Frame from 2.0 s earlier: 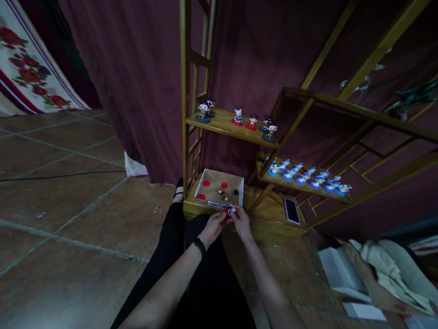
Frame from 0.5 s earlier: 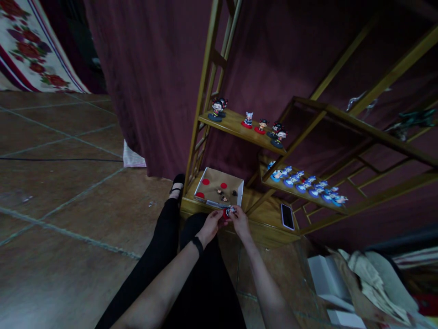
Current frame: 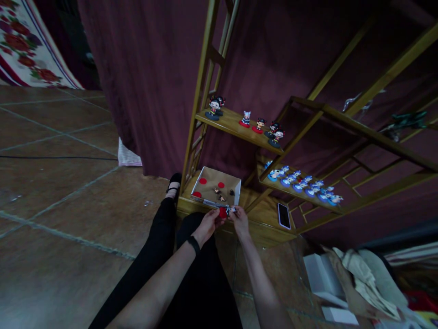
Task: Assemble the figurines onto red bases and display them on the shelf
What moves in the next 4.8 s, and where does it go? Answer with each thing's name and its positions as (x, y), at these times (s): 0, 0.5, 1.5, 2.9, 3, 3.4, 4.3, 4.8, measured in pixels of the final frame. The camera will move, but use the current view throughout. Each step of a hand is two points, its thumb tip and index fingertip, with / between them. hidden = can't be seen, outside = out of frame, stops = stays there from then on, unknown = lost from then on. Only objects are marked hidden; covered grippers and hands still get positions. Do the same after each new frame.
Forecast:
white cat figurine with red base: (227, 211) (226, 213) (223, 218) (221, 221) stops
left hand: (220, 210)/(221, 213) (221, 211)/(221, 214) (221, 215)/(219, 217) (220, 222)/(219, 221) (221, 222)/(221, 222) (221, 224)/(222, 224) (223, 230)/(221, 224) (223, 226)/(223, 224)
right hand: (231, 212)/(232, 208) (229, 214)/(228, 208) (225, 218)/(220, 213) (223, 221)/(222, 221) (225, 221)/(223, 221) (225, 224)/(224, 225) stops

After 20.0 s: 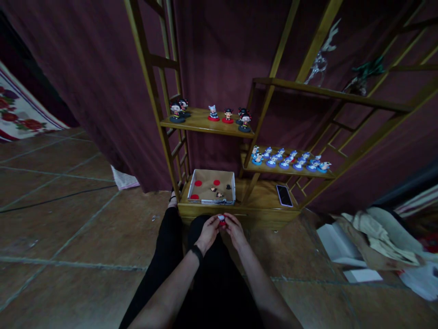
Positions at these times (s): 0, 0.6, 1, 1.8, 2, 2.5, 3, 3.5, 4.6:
white cat figurine with red base: (222, 220) (215, 220) (216, 218) (208, 180) (210, 174) (208, 157) (200, 159) (198, 161) (196, 160)
left hand: (221, 220)/(221, 216) (218, 224)/(218, 218) (221, 225)/(219, 217) (213, 188)/(209, 180) (214, 183)/(210, 175) (210, 165)/(210, 158) (205, 166)/(199, 159) (203, 168)/(196, 162) (199, 166)/(196, 163)
right hand: (227, 220)/(225, 215) (220, 220)/(220, 218) (222, 219)/(220, 217) (213, 183)/(210, 182) (215, 176)/(212, 177) (216, 160)/(213, 158) (207, 164)/(204, 163) (204, 162)/(201, 162) (202, 164)/(200, 161)

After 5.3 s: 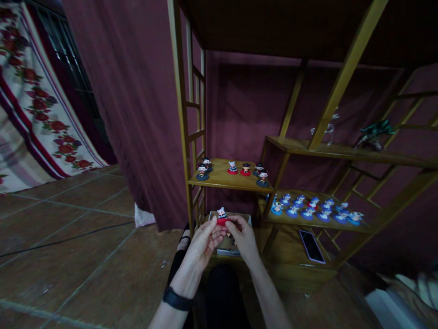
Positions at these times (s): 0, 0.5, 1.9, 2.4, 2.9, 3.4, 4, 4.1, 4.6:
white cat figurine with red base: (222, 217) (223, 220) (224, 217) (226, 210) (228, 208) (228, 189) (216, 163) stops
left hand: (218, 219)/(223, 223) (219, 218)/(225, 224) (224, 222)/(222, 213) (225, 215)/(222, 207) (229, 215)/(224, 205) (218, 214)/(215, 204) (207, 225)/(207, 220) (207, 227)/(207, 222) (205, 233)/(207, 229)
right hand: (228, 223)/(226, 220) (228, 225)/(227, 222) (229, 226)/(227, 216) (234, 216)/(230, 210) (231, 212)/(230, 202) (230, 190)/(229, 182) (216, 161)/(215, 158) (216, 162)/(215, 159) (219, 163)/(216, 162)

